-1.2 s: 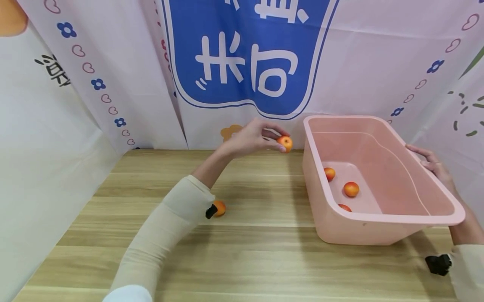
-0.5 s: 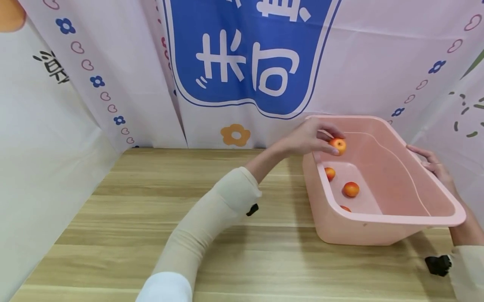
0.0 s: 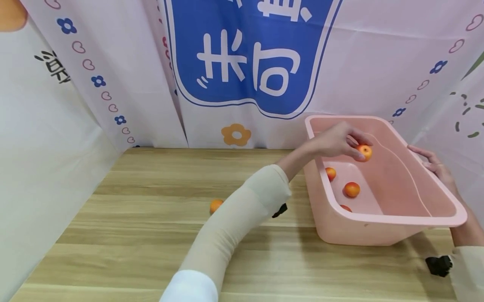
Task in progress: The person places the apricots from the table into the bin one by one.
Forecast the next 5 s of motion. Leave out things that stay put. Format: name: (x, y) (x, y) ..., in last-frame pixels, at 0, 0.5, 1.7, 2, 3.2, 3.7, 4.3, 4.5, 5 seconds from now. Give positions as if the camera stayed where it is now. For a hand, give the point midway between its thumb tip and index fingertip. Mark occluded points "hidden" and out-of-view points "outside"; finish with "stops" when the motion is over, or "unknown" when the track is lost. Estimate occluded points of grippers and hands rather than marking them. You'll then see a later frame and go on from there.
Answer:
orange apricot: (364, 153) (372, 160) (365, 179) (361, 180) (349, 183) stops
left hand: (360, 152) (370, 161) (365, 180) (361, 182) (342, 159) (297, 158) (243, 174) (230, 184) (213, 201)

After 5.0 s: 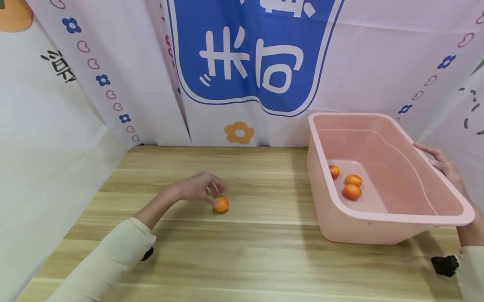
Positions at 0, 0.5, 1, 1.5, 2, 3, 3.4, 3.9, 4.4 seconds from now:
orange apricot: (221, 205) (221, 204) (221, 199) (223, 185) (246, 159) (330, 134) (355, 141) (370, 150) (367, 154)
left hand: (216, 199) (215, 205) (217, 200) (221, 185) (244, 161) (326, 131) (352, 140) (368, 149) (364, 154)

